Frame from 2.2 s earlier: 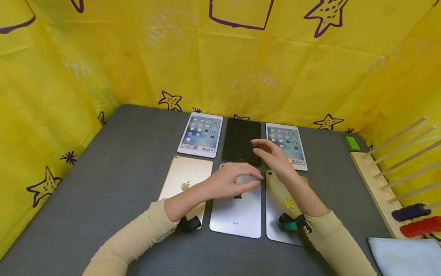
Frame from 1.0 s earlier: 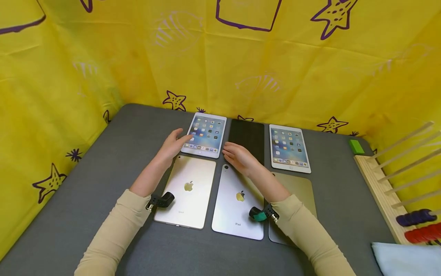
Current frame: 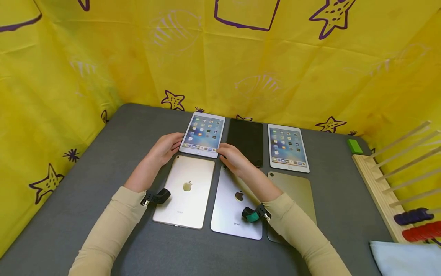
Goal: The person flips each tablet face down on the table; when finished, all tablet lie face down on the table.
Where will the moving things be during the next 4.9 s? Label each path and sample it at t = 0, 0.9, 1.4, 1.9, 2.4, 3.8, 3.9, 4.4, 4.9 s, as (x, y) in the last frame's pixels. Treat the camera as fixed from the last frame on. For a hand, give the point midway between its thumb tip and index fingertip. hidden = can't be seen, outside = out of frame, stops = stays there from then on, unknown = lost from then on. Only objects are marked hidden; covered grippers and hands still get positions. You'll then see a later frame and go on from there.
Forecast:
gold tablet with white front: (203, 134) (200, 131) (202, 128) (203, 126) (209, 125) (212, 124) (212, 124) (215, 125) (219, 127)
left hand: (181, 135) (178, 132) (183, 127) (189, 124) (203, 123) (208, 126) (208, 126) (208, 133) (208, 139)
right hand: (215, 148) (210, 149) (209, 149) (206, 149) (208, 144) (209, 114) (210, 114) (214, 113) (220, 114)

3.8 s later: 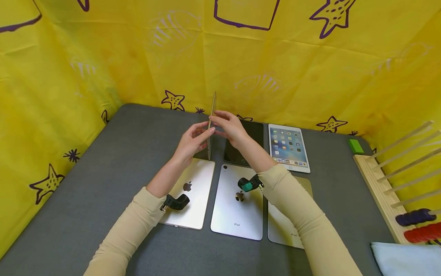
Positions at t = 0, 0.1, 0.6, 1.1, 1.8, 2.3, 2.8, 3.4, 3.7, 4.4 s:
gold tablet with white front: (212, 124) (212, 124) (215, 125) (219, 127) (224, 129) (222, 130) (214, 133) (206, 134) stops
left hand: (208, 126) (208, 126) (208, 133) (208, 139) (207, 141) (203, 140) (194, 139) (184, 136) stops
right hand: (209, 114) (209, 114) (214, 113) (220, 114) (231, 119) (234, 125) (229, 134) (222, 137) (218, 139) (215, 141)

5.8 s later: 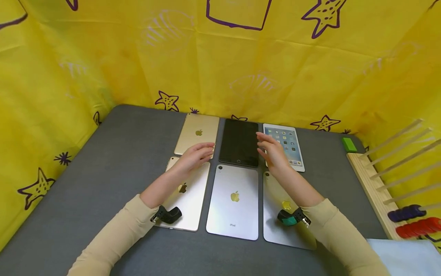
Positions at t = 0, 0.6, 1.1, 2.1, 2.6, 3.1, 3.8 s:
dark gray tablet with black front: (240, 142) (240, 142) (240, 142) (235, 135) (233, 130) (238, 129) (241, 129)
left hand: (210, 147) (220, 151) (217, 148) (219, 141) (223, 135) (234, 134) (239, 134)
right hand: (256, 138) (255, 150) (255, 150) (246, 150) (236, 148) (238, 150) (243, 121)

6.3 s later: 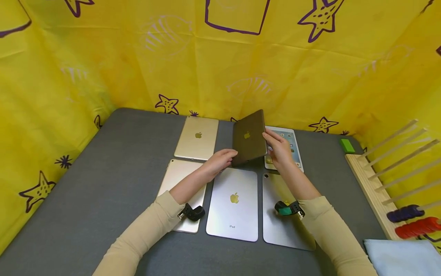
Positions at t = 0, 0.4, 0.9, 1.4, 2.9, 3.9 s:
dark gray tablet with black front: (249, 137) (244, 140) (240, 142) stops
left hand: (234, 153) (229, 152) (226, 152) (226, 153) (225, 151) (261, 155)
right hand: (262, 130) (261, 138) (257, 146) (255, 147) (254, 151) (293, 146)

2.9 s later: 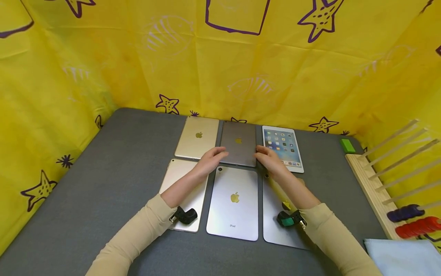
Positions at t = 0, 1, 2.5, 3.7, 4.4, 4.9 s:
gold tablet with white front: (283, 148) (282, 148) (282, 145) (269, 135) (272, 133) (273, 134)
left hand: (225, 151) (261, 154) (269, 154) (265, 138) (273, 139) (274, 140)
right hand: (254, 151) (293, 145) (295, 153) (271, 152) (274, 131) (273, 120)

